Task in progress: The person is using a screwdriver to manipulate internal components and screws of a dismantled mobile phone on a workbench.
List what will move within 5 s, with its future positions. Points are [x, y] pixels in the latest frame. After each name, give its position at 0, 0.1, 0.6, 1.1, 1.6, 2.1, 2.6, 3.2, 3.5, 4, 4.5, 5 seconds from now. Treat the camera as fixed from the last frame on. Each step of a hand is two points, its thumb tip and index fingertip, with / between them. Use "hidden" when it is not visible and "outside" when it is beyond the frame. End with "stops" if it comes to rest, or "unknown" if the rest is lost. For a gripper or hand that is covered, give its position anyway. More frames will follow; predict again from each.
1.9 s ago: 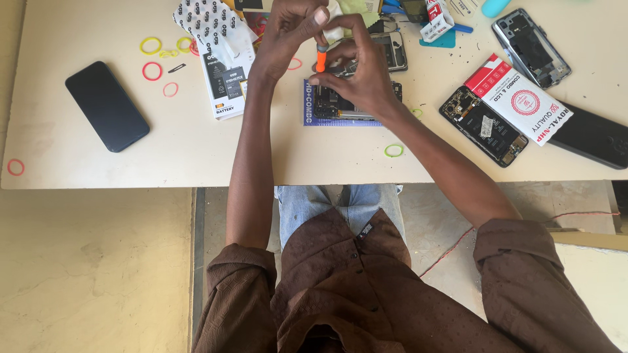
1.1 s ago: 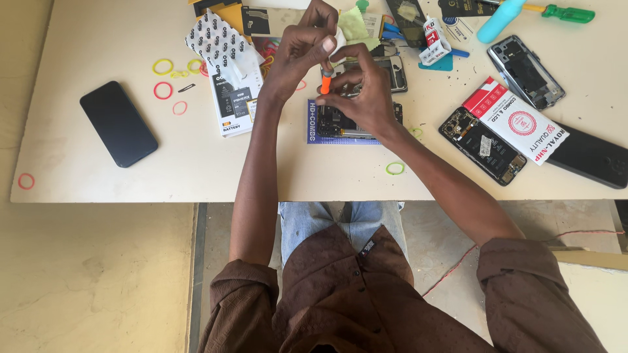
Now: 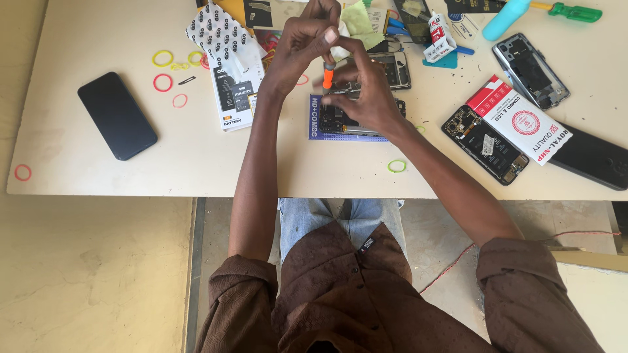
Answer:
orange and grey precision screwdriver: [328, 77] [326, 76] [326, 77] [357, 49] [393, 44] [376, 48] [376, 46] [388, 37] [383, 43] [366, 46] [354, 69] [354, 79]
left hand: [333, 38]/[333, 61] [335, 34]/[330, 60] [331, 34]/[329, 60] [339, 47]/[357, 26] [348, 35]/[349, 26] [340, 47]/[340, 43] [339, 51]/[339, 46] [339, 62]/[339, 53] [338, 62]/[340, 53] [335, 58]/[338, 54] [329, 54]/[328, 42] [326, 53]/[327, 44]
right hand: [317, 101]/[332, 47] [319, 98]/[334, 52] [319, 98]/[335, 62] [342, 77]/[346, 44] [379, 56]/[378, 50] [368, 60]/[378, 47] [365, 58]/[375, 54] [381, 51]/[383, 45] [373, 60]/[377, 54] [366, 59]/[373, 50] [345, 82]/[346, 76] [344, 96]/[345, 79]

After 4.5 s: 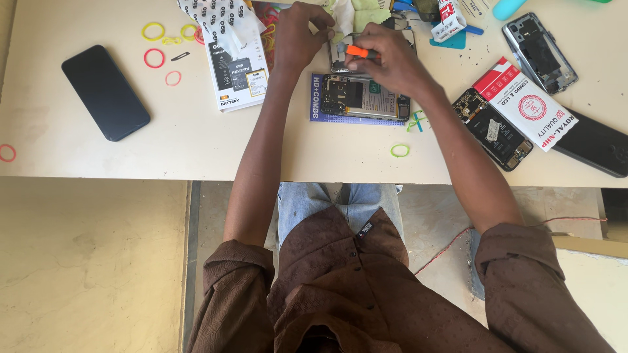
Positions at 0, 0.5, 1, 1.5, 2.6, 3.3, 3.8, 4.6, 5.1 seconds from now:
orange and grey precision screwdriver: [358, 52] [357, 63] [357, 62] [359, 67] [361, 30] [359, 33] [359, 32] [354, 42] [352, 41]
left hand: [331, 34]/[330, 22] [328, 34]/[329, 23] [328, 34]/[330, 24] [329, 33]/[330, 23] [359, 17]/[356, 17] [358, 19]/[355, 16] [358, 18]/[354, 13] [357, 32]/[356, 19] [354, 24]/[351, 18]
right hand: [349, 66]/[349, 59] [347, 80]/[348, 62] [346, 78]/[346, 64] [351, 79]/[349, 67] [351, 51]/[349, 32] [351, 51]/[350, 42] [351, 49]/[349, 40] [343, 58]/[347, 41] [343, 67]/[347, 35]

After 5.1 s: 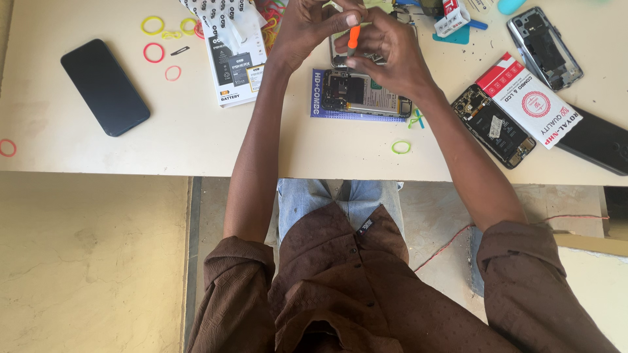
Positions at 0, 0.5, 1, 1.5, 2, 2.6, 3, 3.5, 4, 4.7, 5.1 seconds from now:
orange and grey precision screwdriver: [354, 37] [353, 40] [352, 40] [353, 40] [354, 39] [372, 13] [385, 33] [368, 48] [390, 13] [392, 14] [378, 16]
left hand: [357, 20]/[353, 14] [358, 21]/[354, 17] [357, 23]/[356, 19] [357, 21]/[358, 18] [358, 21]/[357, 19] [357, 15]/outside [353, 21]/[356, 11] [350, 29]/[354, 23] [369, 28]/[368, 27] [365, 27]/[365, 30] [363, 26]/[363, 29]
right hand: [345, 64]/[349, 31] [334, 68]/[354, 8] [339, 64]/[361, 17] [347, 68]/[353, 17] [339, 61]/[362, 34] [361, 40]/[370, 15] [386, 45]/[390, 37] [383, 55]/[379, 45] [376, 32]/[379, 26] [372, 24]/[377, 22] [369, 27]/[375, 25]

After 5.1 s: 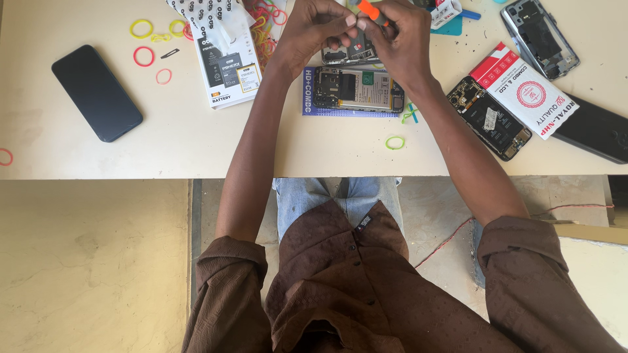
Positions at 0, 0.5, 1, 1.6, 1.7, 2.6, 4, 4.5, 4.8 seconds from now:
orange and grey precision screwdriver: [369, 10] [340, 61] [341, 76] [340, 83] [341, 80] [338, 83] [365, 21] [360, 25] [358, 28]
left hand: [353, 20]/[354, 24] [334, 1]/[338, 18] [342, 1]/[342, 23] [344, 0]/[342, 23] outside/[342, 21] [333, 2]/[335, 11] [335, 8]/[337, 12] [338, 5]/[345, 14] [339, 4]/[346, 14]
right hand: [361, 21]/[366, 19] [347, 74]/[345, 59] [354, 85]/[342, 75] [351, 85]/[337, 78] [352, 84]/[341, 75] [347, 89]/[336, 78] [351, 59]/[346, 40] [346, 56]/[347, 41] [345, 59]/[345, 40]

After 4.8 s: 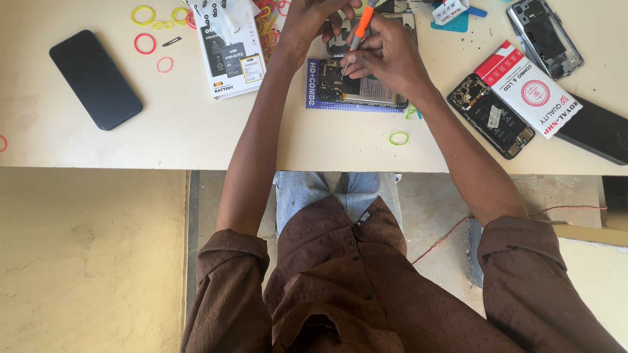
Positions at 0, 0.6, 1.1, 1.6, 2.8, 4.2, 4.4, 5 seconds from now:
orange and grey precision screwdriver: [364, 22] [360, 33] [348, 51] [352, 46] [349, 43] [349, 44] [350, 44] [414, 5]
left hand: outside/[352, 7] outside/[351, 7] [345, 2]/[353, 5] [349, 41]/[350, 23] [342, 15]/[348, 23] [338, 4]/[346, 22] [338, 6]/[346, 26] outside/[322, 3]
right hand: [350, 53]/[351, 34] [348, 62]/[349, 48] [339, 73]/[347, 51] [341, 75]/[347, 33] [334, 68]/[346, 26] [339, 67]/[351, 23] [334, 67]/[350, 22] [407, 22]/[405, 13]

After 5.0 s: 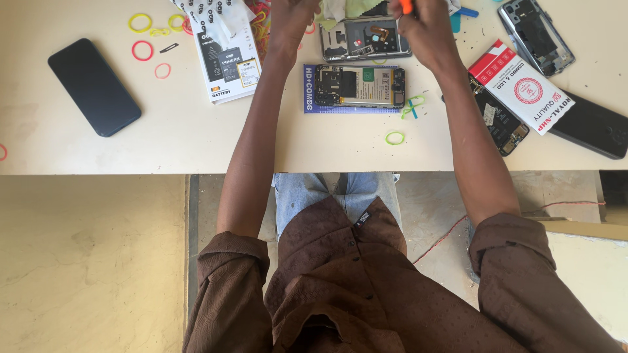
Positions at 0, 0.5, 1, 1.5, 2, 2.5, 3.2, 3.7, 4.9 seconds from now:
orange and grey precision screwdriver: [406, 6] [388, 34] [384, 13] [390, 8] [390, 10] [374, 28] [348, 48] [347, 47] [347, 28]
left hand: outside/[316, 5] [346, 11]/[341, 6] [355, 23]/[353, 18] [364, 15]/[363, 19] [365, 16]/[363, 18] outside/[332, 0] outside outside outside/[324, 6]
right hand: [399, 23]/[397, 14] [374, 45]/[375, 40] [363, 23]/[367, 19] [367, 10]/[371, 13] [371, 10]/[373, 9] [354, 38]/[358, 36] [332, 68]/[332, 58] [336, 71]/[332, 60] [342, 53]/[328, 34]

